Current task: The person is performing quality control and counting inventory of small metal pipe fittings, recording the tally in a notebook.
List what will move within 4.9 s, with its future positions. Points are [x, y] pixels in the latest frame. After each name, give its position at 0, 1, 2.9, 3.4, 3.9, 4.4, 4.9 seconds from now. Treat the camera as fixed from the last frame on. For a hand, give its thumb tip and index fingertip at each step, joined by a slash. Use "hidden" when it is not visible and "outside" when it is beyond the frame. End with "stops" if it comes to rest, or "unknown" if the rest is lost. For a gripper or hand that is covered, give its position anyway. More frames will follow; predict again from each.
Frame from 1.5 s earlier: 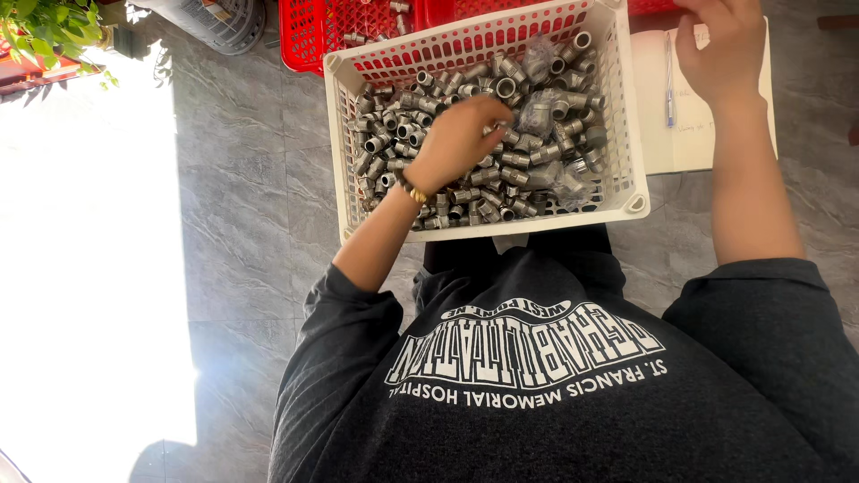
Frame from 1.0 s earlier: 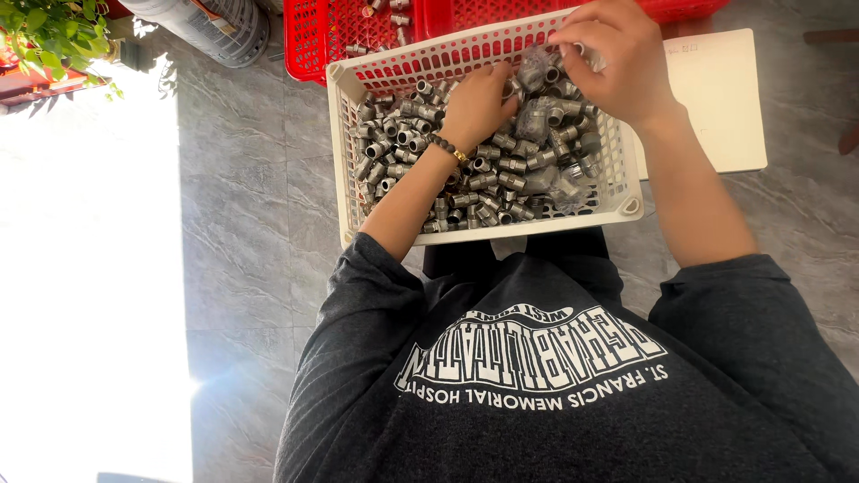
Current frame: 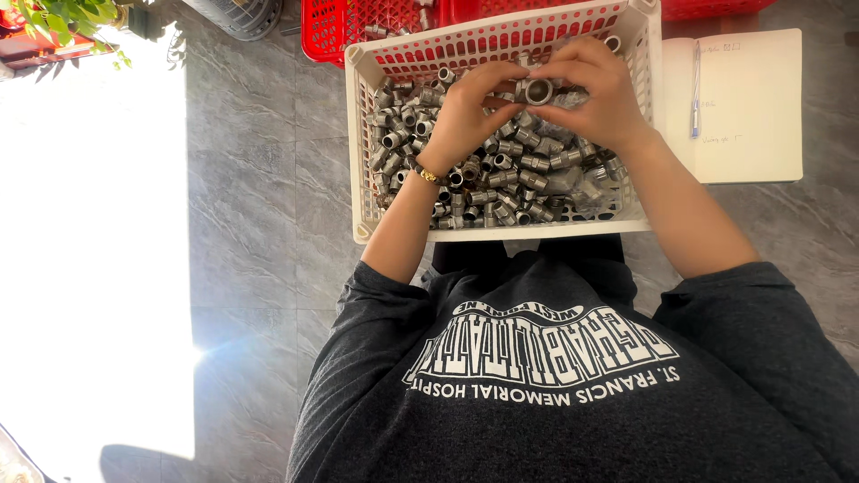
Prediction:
blue and clear ballpoint pen: [695, 90] [695, 90] [695, 90] [695, 90] [692, 82] [690, 74] outside
metal elbow pipe fitting: [534, 91] [527, 95] hidden outside hidden hidden hidden
right hand: [524, 108]/[532, 75] [530, 102]/[530, 77] [543, 91]/[540, 83] [551, 82]/[554, 84] [641, 5]/[645, 1] [689, 84]/[694, 92] [847, 73]/outside

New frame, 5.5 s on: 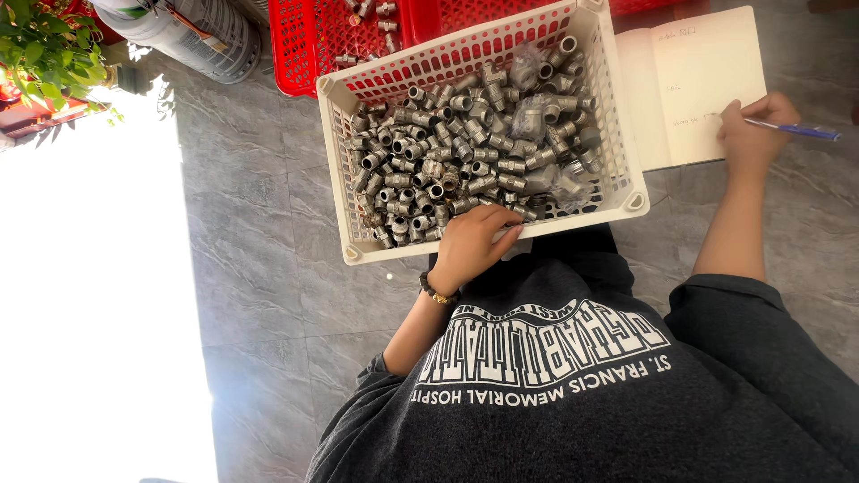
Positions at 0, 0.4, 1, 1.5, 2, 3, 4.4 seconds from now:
blue and clear ballpoint pen: [792, 129] [794, 130] [784, 113] [674, 112] [662, 116] stops
left hand: [520, 228]/[518, 222] [519, 228]/[516, 222] [519, 230]/[515, 224] [518, 236]/[518, 231] [479, 111]/[484, 113] [475, 105]/[481, 93] [478, 122]/[475, 91]
right hand: [735, 101]/[746, 120] [734, 104]/[746, 120] [751, 70]/[751, 92] [685, 87]/[663, 78] [656, 29]/[647, 14] [492, 115]/[489, 82] [489, 120]/[493, 87]

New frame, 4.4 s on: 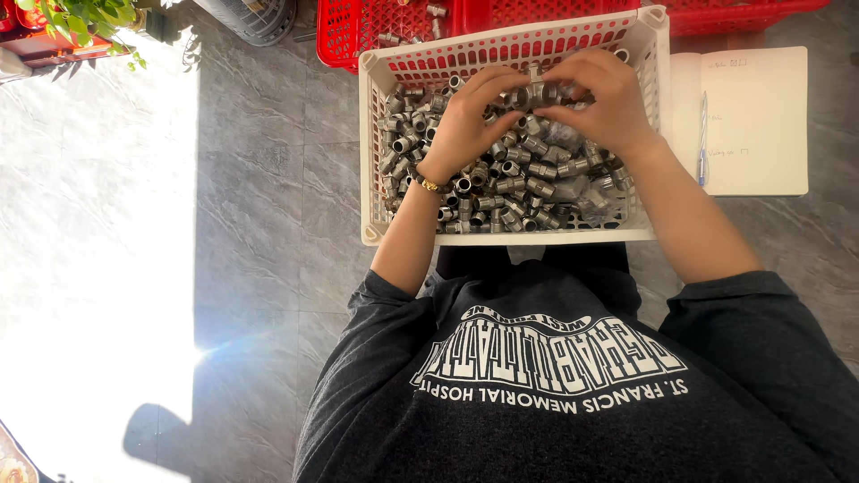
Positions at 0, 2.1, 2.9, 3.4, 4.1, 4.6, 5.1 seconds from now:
blue and clear ballpoint pen: [703, 138] [703, 138] [773, 115] [831, 154] [834, 177] [816, 178] [772, 142]
left hand: [523, 113]/[527, 80] [526, 95]/[532, 87] [549, 152]/[554, 146] [558, 190]/[561, 188] [557, 190]/[561, 184] [553, 189]/[556, 184] [547, 177]/[548, 170]
right hand: [534, 113]/[544, 79] outside [798, 103]/[798, 71] [853, 105]/[816, 112] [764, 148]/[775, 167] [765, 154]/[772, 166] [747, 110]/[754, 113]

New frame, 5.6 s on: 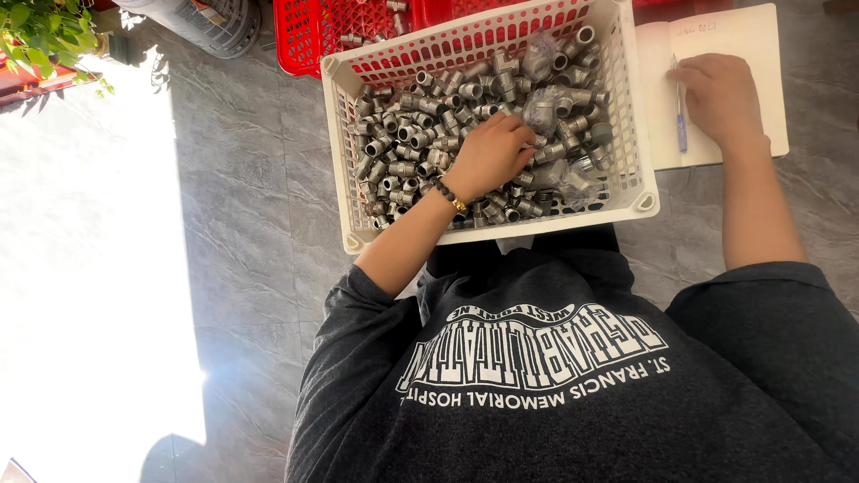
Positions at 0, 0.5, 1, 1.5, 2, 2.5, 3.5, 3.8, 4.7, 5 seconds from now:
straight threaded metal fitting: [549, 153] [552, 147] [499, 69] [496, 71] [491, 94] [496, 73] [500, 72] [502, 73] hidden hidden
left hand: [533, 150]/[529, 144] [549, 158]/[543, 136] [491, 84]/[487, 54] [489, 90]/[487, 59] [486, 106]/[500, 75] [491, 92]/[487, 63] [489, 87]/[487, 86] [490, 89]/[486, 69] outside [356, 18]/[351, 19]
right hand: [698, 80]/[669, 76] [648, 15]/[636, 16] [513, 94]/[495, 36] [501, 88]/[499, 60] [479, 114]/[484, 83] [495, 91]/[502, 63] [508, 81]/[514, 67] [507, 84]/[508, 62] [679, 81]/[686, 70] [669, 105]/[688, 96]

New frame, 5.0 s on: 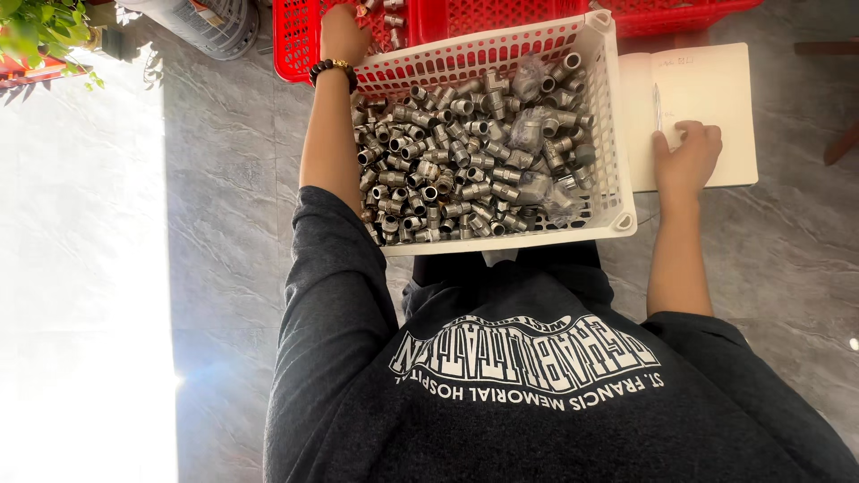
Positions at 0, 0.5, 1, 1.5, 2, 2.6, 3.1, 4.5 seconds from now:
blue and clear ballpoint pen: [659, 118] [652, 134] [716, 108] [754, 102] [746, 121] [757, 115] [748, 69] [658, 118]
left hand: [361, 31]/[356, 32] [500, 204]/[509, 183] [528, 252]/[530, 233] [526, 253]/[527, 233] [521, 251]/[524, 231] [518, 252]/[522, 230] [513, 254]/[518, 230] [524, 253]/[525, 232]
right hand: [658, 133]/[676, 126] [661, 144]/[664, 148] [721, 119]/[731, 89] [763, 78]/[742, 74] [711, 87]/[721, 97] [709, 100]/[723, 111] [705, 56]/[719, 63] [678, 97]/[648, 85]

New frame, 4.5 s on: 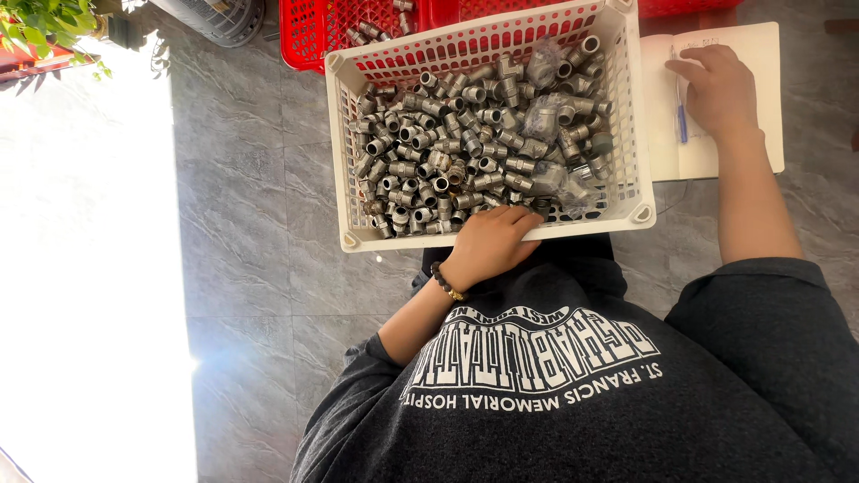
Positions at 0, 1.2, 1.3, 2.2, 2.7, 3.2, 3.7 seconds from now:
metal fitting in clear plastic bag: [541, 118] [552, 105] [553, 90] [506, 93] [509, 102] [503, 97] [504, 95]
left hand: [536, 242]/[538, 220] [536, 118]/[533, 113] [519, 112]/[533, 101] [505, 111]/[500, 75] [502, 114]/[505, 80] [503, 112]/[495, 80] [504, 112]/[498, 78]
right hand: [701, 77]/[669, 64] [550, 117]/[558, 92] [549, 113]/[555, 86] [517, 104]/[521, 63] [504, 116]/[516, 78] [512, 114]/[524, 60] [514, 114]/[527, 56]

